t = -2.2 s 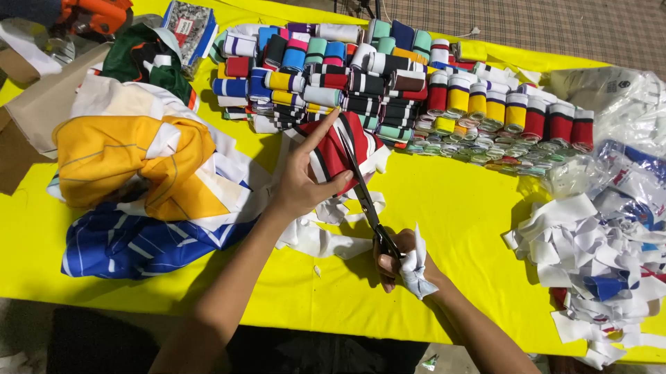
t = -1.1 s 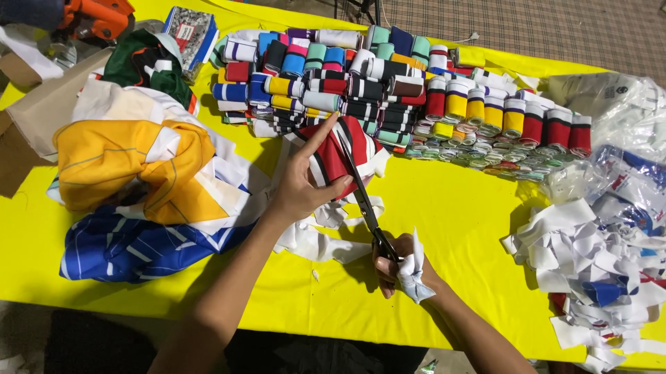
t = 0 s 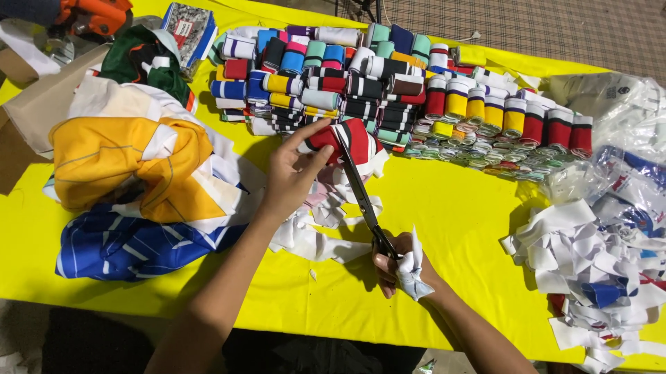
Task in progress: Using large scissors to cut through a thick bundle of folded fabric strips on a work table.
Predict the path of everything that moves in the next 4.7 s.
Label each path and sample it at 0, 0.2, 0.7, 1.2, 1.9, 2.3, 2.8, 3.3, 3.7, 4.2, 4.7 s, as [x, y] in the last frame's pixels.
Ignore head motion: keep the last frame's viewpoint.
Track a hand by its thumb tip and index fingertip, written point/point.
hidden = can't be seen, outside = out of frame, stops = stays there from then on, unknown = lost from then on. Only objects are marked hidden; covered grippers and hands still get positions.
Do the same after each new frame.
red, black and white striped fabric: [343, 145] [338, 148] [339, 156] [340, 157] [340, 156] [341, 157] [341, 157] [342, 155] [337, 158] [340, 163] [340, 164]
left hand: [333, 153]/[327, 117] [340, 164]/[317, 106] [348, 182]/[334, 117] [348, 184]/[335, 117] [350, 183]/[334, 115] [349, 186]/[334, 116] [348, 187]/[335, 118] [329, 159]/[335, 122] [339, 170]/[320, 112] [347, 182]/[333, 121] [347, 186]/[333, 122]
right hand: [367, 252]/[380, 273] [366, 257]/[382, 277] [377, 270]/[385, 279] [373, 266]/[384, 279] [369, 263]/[384, 280] [368, 260]/[384, 281] [368, 257]/[384, 280] [368, 261]/[386, 283] [373, 264]/[388, 279] [385, 270]/[384, 276] [373, 271]/[384, 278]

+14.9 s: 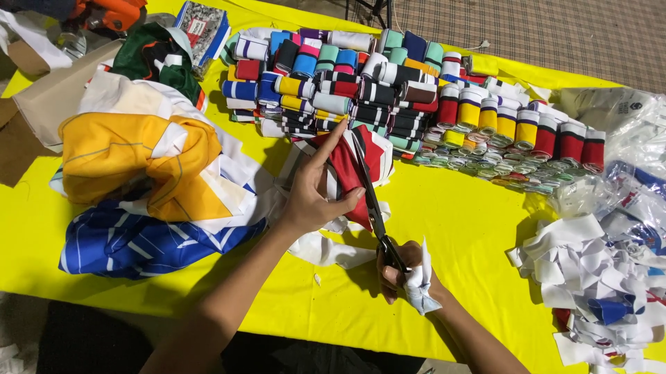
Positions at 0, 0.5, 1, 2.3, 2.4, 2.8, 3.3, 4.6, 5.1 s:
left hand: [363, 195]/[345, 121] [363, 192]/[346, 120] [344, 163]/[320, 118] [364, 190]/[349, 129] [364, 190]/[349, 130] [363, 188]/[347, 124] stops

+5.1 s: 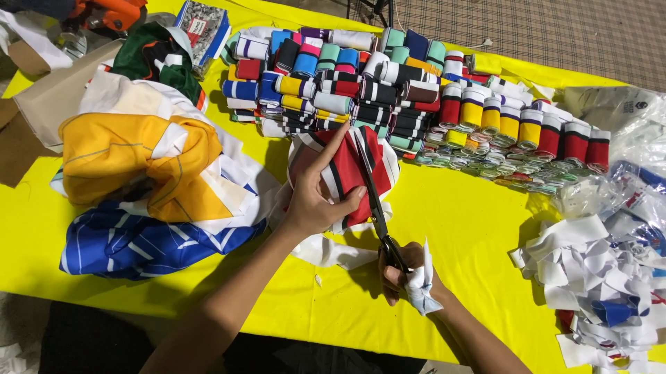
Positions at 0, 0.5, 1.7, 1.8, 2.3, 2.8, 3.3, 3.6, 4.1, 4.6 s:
left hand: [363, 191]/[347, 123] [360, 183]/[344, 123] [360, 193]/[352, 124] [359, 191]/[352, 123] [346, 162]/[338, 120] [354, 175]/[341, 128] [357, 182]/[347, 130] stops

